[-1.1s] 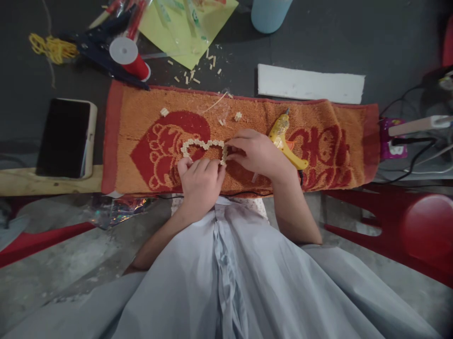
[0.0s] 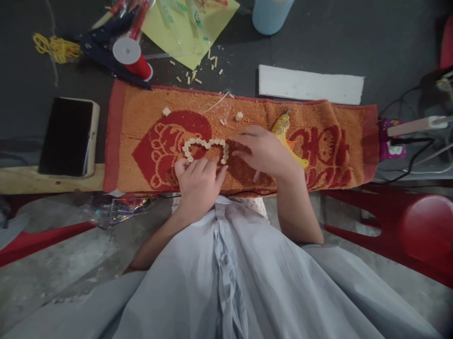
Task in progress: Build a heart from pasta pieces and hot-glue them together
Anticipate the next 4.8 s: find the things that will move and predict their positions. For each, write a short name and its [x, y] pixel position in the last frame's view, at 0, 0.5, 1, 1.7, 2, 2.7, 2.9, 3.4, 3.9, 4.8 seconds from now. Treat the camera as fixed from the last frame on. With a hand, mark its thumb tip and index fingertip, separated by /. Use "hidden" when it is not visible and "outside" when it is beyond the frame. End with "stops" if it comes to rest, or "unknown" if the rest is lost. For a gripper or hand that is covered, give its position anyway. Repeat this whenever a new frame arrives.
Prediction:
left hand: [224, 166]/[219, 162] [175, 169]/[181, 162] [177, 172]/[185, 168] [179, 168]/[188, 161] [181, 156]/[192, 144] [185, 152]/[199, 143] [185, 152]/[199, 143] [186, 154]/[200, 145] stops
right hand: [237, 150]/[229, 149] [240, 169]/[237, 169] [231, 177]/[229, 179] [230, 169]/[226, 166] [234, 161]/[229, 152] [225, 159]/[216, 142] [224, 161]/[215, 143] [226, 164]/[215, 144] stops

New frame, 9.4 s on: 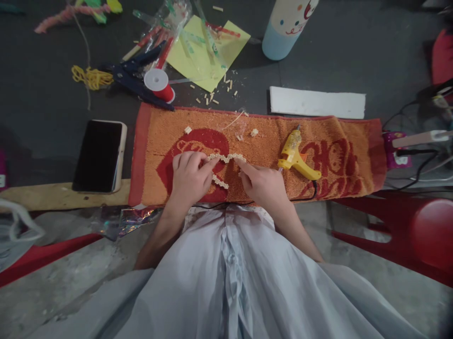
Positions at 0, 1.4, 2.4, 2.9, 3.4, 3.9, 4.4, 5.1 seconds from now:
left hand: [209, 166]/[218, 159] [194, 168]/[207, 159] [192, 174]/[206, 163] [192, 175]/[205, 164] [192, 175]/[206, 164] [192, 175]/[206, 164] [205, 162]/[213, 154] [220, 160]/[222, 155]
right hand: [244, 173]/[236, 159] [255, 174]/[246, 161] [256, 178]/[245, 165] [256, 178]/[245, 166] [256, 178]/[245, 166] [256, 177]/[245, 165] [249, 162]/[243, 153] [236, 158]/[230, 156]

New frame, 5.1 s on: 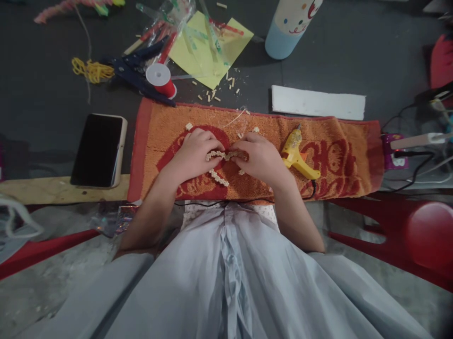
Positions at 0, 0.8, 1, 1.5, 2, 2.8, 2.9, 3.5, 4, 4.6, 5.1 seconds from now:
left hand: [221, 157]/[222, 153] [221, 157]/[223, 153] [221, 157]/[223, 153] [218, 156]/[219, 153] [211, 155]/[212, 151] [199, 154]/[213, 153] [198, 155]/[212, 153] [191, 160]/[206, 156] [190, 163]/[205, 158] stops
right hand: [236, 156]/[230, 153] [237, 155]/[229, 155] [238, 156]/[231, 154] [239, 156]/[235, 156] [249, 154]/[240, 155] [258, 157]/[240, 156] [259, 157]/[241, 155] [254, 160]/[242, 154] [251, 164]/[242, 155] [251, 163]/[241, 154] [252, 162]/[239, 154]

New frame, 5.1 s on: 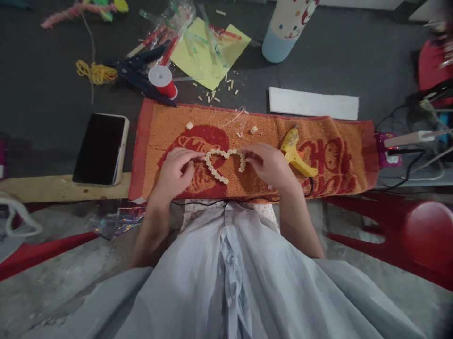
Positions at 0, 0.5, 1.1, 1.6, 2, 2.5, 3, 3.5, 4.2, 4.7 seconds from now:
left hand: [192, 162]/[205, 158] [192, 163]/[205, 158] [194, 168]/[207, 162] [194, 168]/[208, 162] [194, 170]/[208, 162] [196, 175]/[211, 165] [196, 175]/[211, 165] [195, 176]/[203, 178] stops
right hand: [251, 160]/[238, 152] [251, 160]/[238, 152] [251, 161]/[238, 153] [248, 165]/[238, 155] [249, 165]/[239, 154] [248, 165]/[238, 154] [246, 167]/[239, 156] stops

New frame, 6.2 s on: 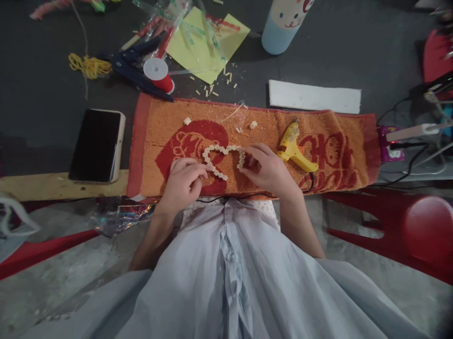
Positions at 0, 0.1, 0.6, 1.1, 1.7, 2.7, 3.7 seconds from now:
left hand: [196, 177]/[206, 180] [196, 177]/[206, 180] [196, 177]/[206, 181] [197, 177]/[207, 180] [197, 176]/[207, 178] [204, 155]/[205, 148] [209, 152]/[209, 148]

